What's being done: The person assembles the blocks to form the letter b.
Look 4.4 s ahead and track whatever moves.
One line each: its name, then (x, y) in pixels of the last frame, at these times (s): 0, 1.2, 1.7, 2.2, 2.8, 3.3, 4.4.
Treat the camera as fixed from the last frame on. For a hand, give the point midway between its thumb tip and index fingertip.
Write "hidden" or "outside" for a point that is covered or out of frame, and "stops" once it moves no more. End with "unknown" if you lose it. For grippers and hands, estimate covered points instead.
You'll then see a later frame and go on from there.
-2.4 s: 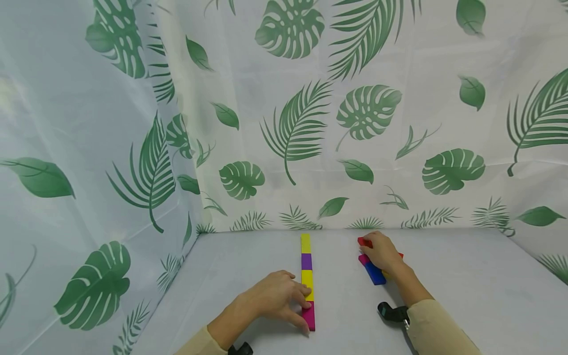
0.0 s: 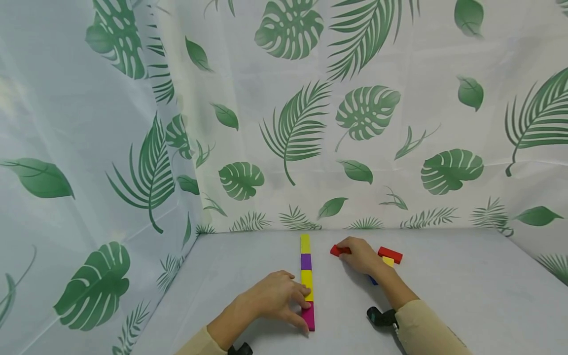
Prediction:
red rectangular block: (340, 250) (334, 257) (331, 261) (329, 265) (327, 267) (325, 267) (322, 268)
right hand: (347, 251) (342, 257) (339, 260) (336, 265) (334, 266) (331, 267) (328, 268)

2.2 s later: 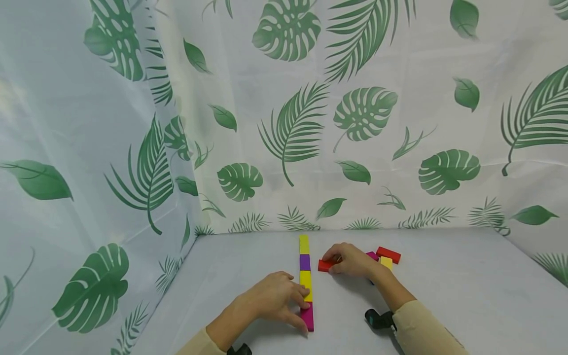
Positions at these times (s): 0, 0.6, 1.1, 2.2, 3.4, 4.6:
right hand: (334, 265) (332, 267) (330, 267) (327, 268) (327, 269) (344, 245)

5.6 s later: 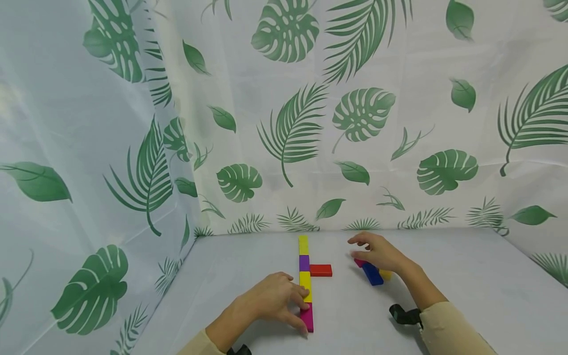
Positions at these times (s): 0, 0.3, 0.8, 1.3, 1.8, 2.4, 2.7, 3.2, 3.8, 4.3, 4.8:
magenta rectangular block: (359, 262) (359, 262) (359, 262) (362, 257) (361, 256) (359, 256) (359, 257) (355, 258) (350, 259) (349, 261) (347, 263)
right hand: (358, 248) (360, 252) (361, 254) (363, 258) (362, 259) (361, 258) (361, 258) (359, 259) (354, 259) (352, 263) (350, 263)

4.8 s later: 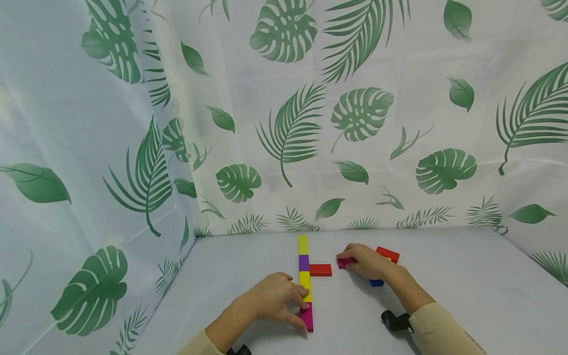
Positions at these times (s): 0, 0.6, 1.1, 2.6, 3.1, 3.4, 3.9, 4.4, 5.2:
magenta rectangular block: (346, 262) (344, 267) (345, 270) (345, 274) stops

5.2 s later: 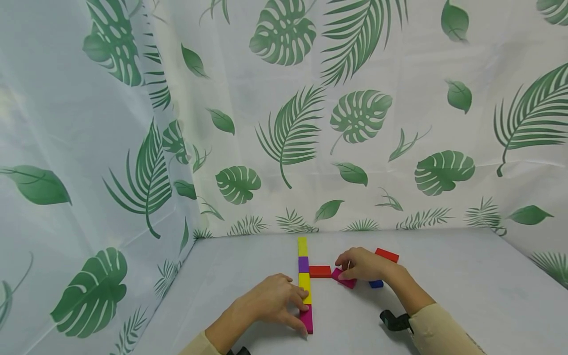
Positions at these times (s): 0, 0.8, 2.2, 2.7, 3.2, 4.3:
right hand: (346, 273) (356, 259) (373, 272) (377, 276) (377, 277) (374, 280)

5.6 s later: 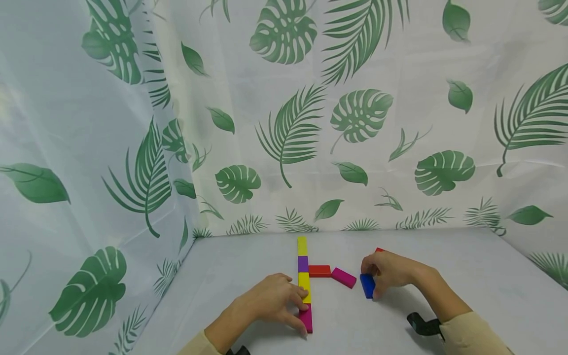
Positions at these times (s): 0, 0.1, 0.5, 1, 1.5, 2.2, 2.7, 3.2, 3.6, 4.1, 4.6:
blue rectangular block: (367, 285) (367, 286) (366, 289) (366, 292) (365, 293) (364, 295) (362, 298) stops
right hand: (377, 285) (377, 285) (375, 287) (375, 291) (375, 292) (373, 294) (371, 297) stops

